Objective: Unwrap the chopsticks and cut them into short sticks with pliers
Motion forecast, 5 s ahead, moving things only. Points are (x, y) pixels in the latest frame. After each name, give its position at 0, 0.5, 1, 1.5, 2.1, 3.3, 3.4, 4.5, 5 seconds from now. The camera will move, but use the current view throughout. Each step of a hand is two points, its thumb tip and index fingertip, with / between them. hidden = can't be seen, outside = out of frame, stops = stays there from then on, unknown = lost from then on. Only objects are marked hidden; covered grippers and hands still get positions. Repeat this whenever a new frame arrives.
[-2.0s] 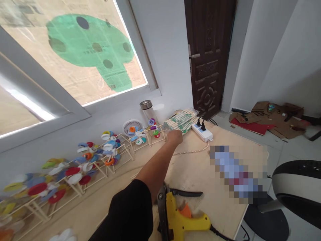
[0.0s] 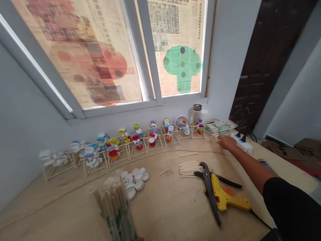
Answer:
bundle of wrapped chopsticks: hidden hidden (127, 223) (123, 238) outside (138, 240) outside outside (137, 211)
wrapped chopstick pair: (216, 139) (218, 139) (203, 159) (164, 212) (168, 230) hidden hidden hidden hidden

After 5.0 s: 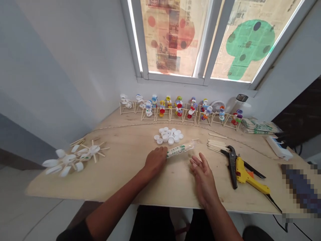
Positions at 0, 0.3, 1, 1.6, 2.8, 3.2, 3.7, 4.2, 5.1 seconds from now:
pair of wooden chopsticks: hidden hidden hidden (199, 175) (212, 171) (190, 170) (181, 171) stops
pair of wooden chopsticks: hidden hidden hidden hidden hidden hidden hidden (183, 160) (197, 177)
green-printed plastic wrappers: hidden hidden hidden (187, 178) hidden (172, 159) hidden hidden (184, 184)
left hand: (164, 158)/(166, 156) (170, 162)/(172, 152) (173, 162)/(174, 164) (182, 184)/(180, 188) unknown
right hand: (195, 163)/(200, 154) (193, 167)/(196, 158) (195, 170)/(195, 162) (206, 164)/(199, 166) (223, 159)/(217, 161) (202, 163)/(202, 159) (202, 167)/(203, 159) (204, 169)/(203, 161) (205, 167)/(199, 168)

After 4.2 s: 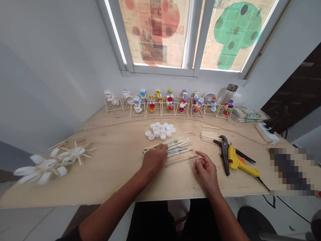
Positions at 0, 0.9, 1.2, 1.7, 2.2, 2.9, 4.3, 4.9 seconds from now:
pair of wooden chopsticks: (176, 153) (188, 169) (184, 172) (183, 181) (195, 157) (179, 161) (175, 159) (175, 159)
pair of wooden chopsticks: hidden hidden hidden hidden hidden hidden (184, 168) (181, 175)
green-printed plastic wrappers: hidden (175, 177) (178, 180) (176, 185) (120, 155) (161, 152) (164, 173) (165, 176)
left hand: (165, 155)/(166, 153) (180, 179)/(178, 187) (180, 189)/(182, 201) (175, 198)/(176, 210) (116, 162)/(115, 162) (153, 160)/(154, 160) (171, 182)/(167, 191) (170, 187)/(174, 201)
right hand: (196, 159)/(195, 152) (197, 158)/(191, 159) (190, 161)/(186, 167) (195, 163)/(190, 166) (216, 150)/(215, 152) (193, 156)/(193, 158) (197, 144)/(192, 148) (176, 172)/(170, 175)

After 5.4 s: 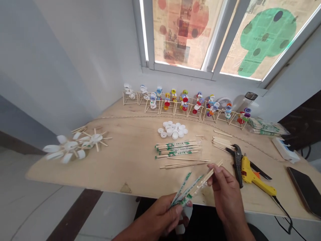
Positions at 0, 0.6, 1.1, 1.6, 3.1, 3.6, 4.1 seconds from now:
pair of wooden chopsticks: (201, 183) (209, 162) (191, 161) (187, 163) hidden hidden hidden
pair of wooden chopsticks: hidden hidden hidden hidden (196, 181) (215, 178) (198, 164)
green-printed plastic wrappers: (182, 190) (135, 159) (162, 150) (165, 151) (179, 188) (181, 194) (141, 136)
left hand: (186, 206)/(191, 211) (143, 167)/(144, 166) (158, 158)/(157, 161) (159, 157)/(158, 160) (187, 201)/(187, 206) (183, 205)/(182, 213) (151, 142)/(152, 146)
right hand: (212, 169)/(206, 167) (223, 159)/(223, 159) (205, 159)/(205, 156) (205, 160)/(206, 153) (206, 171)/(199, 171) (235, 163)/(231, 163) (215, 162)/(212, 162)

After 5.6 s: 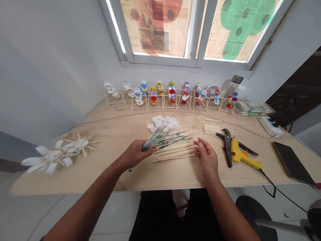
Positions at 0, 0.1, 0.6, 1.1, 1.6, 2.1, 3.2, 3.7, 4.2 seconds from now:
pair of wooden chopsticks: (175, 141) (178, 148) (183, 163) (183, 158) (211, 146) (179, 148) (173, 148) hidden hidden
pair of wooden chopsticks: hidden hidden hidden hidden hidden hidden (172, 143) (180, 166) (183, 168)
green-printed plastic wrappers: (153, 139) (155, 144) (165, 171) (165, 170) (127, 171) (138, 146) (152, 145) (163, 177) (161, 181)
left hand: (157, 149)/(151, 155) (160, 157)/(154, 162) (175, 181)/(179, 186) (175, 176)/(177, 184) (134, 178)/(138, 180) (143, 155)/(144, 156) (159, 152)/(150, 159) (172, 184)/(175, 194) (169, 188)/(172, 201)
right hand: (199, 143)/(199, 139) (197, 141)/(194, 139) (195, 144)/(190, 146) (179, 162)/(175, 166) (231, 139)/(229, 140) (196, 142)/(195, 142) (196, 144)/(194, 139) (191, 146)/(186, 151) (185, 165)/(181, 163)

